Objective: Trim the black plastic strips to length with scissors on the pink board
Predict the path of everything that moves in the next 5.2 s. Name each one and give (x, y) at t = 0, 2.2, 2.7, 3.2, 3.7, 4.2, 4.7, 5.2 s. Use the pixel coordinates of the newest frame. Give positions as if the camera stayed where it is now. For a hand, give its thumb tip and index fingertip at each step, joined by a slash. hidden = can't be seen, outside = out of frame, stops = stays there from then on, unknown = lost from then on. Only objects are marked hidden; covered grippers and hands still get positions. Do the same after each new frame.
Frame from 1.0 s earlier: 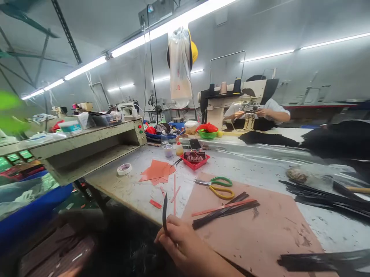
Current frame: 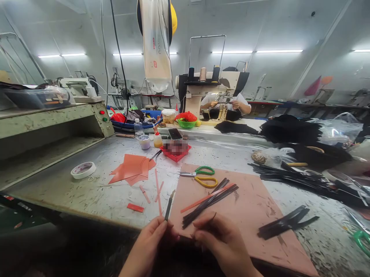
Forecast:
scissors with green and yellow handles: (198, 175) (198, 175) (198, 175) (198, 175) (198, 175) (194, 175) (188, 180) (192, 222)
long black strip with orange backing: (169, 209) hidden (141, 218) (149, 206) (157, 213) (141, 212) (146, 221) (167, 248)
right hand: (197, 229)/(192, 226) (174, 231)/(179, 225) (175, 235)/(171, 235) (171, 264)/(165, 264) (167, 205)/(164, 200) (196, 179)/(195, 172) (184, 191)/(181, 174) (173, 241)/(178, 201)

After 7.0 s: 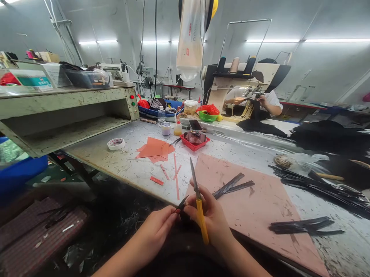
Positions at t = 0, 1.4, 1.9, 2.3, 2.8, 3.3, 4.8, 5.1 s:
scissors with green and yellow handles: (198, 200) (161, 242) (160, 218) (163, 212) (187, 212) (198, 212) (215, 210) (254, 192)
long black strip with orange backing: (180, 205) (139, 226) (144, 230) (157, 224) (173, 218) (176, 219) (191, 215) (215, 198)
left hand: (179, 212)/(179, 226) (140, 228)/(140, 245) (144, 229)/(145, 245) (159, 224)/(164, 237) (169, 225)/(177, 221) (175, 223)/(182, 230) (193, 219)/(196, 225) (214, 206)/(214, 205)
right hand: (184, 207)/(187, 185) (161, 257)/(161, 254) (161, 239)/(156, 220) (160, 226)/(154, 206) (179, 222)/(176, 198) (185, 221)/(183, 199) (193, 216)/(190, 195) (228, 196)/(228, 174)

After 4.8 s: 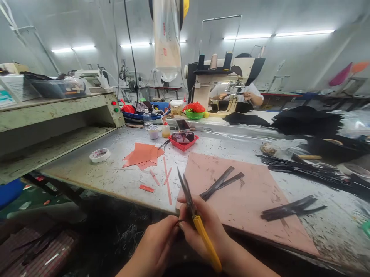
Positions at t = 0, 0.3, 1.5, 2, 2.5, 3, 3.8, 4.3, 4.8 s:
scissors with green and yellow handles: (195, 217) (223, 189) hidden outside (358, 215) (294, 250) (296, 249) (293, 249) (272, 202)
long black strip with orange backing: (177, 222) (202, 200) (274, 219) (278, 206) (262, 203) (262, 203) (263, 203) (258, 203) (245, 196)
left hand: (179, 227)/(185, 232) (201, 208)/(203, 206) (264, 216)/(264, 227) (269, 212)/(267, 216) (269, 203)/(267, 207) (274, 204)/(269, 207) (276, 203)/(273, 206) (269, 204)/(256, 211) (254, 221)/(243, 231)
right hand: (180, 223)/(174, 202) (213, 195)/(211, 173) unknown

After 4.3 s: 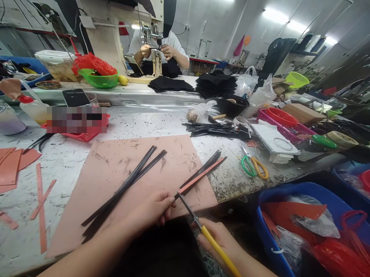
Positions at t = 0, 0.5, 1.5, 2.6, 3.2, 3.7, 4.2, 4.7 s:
scissors with green and yellow handles: (203, 229) (185, 192) (43, 219) (138, 161) (213, 104) (175, 150) (127, 255) (125, 254)
long black strip with orange backing: (173, 199) (149, 209) outside (60, 248) (77, 238) (100, 220) (87, 227) (87, 230)
left hand: (181, 197)/(173, 207) (163, 231)/(155, 247) outside/(50, 228) outside/(97, 238) (83, 245)/(85, 250) (97, 226)/(102, 223) (88, 229)/(94, 224) (89, 230)/(96, 227)
right hand: (196, 235)/(189, 231) (187, 199)/(173, 186) outside (87, 178)/(119, 140) (173, 115)/(194, 90) (161, 155)/(165, 145) outside/(121, 271) outside/(118, 267)

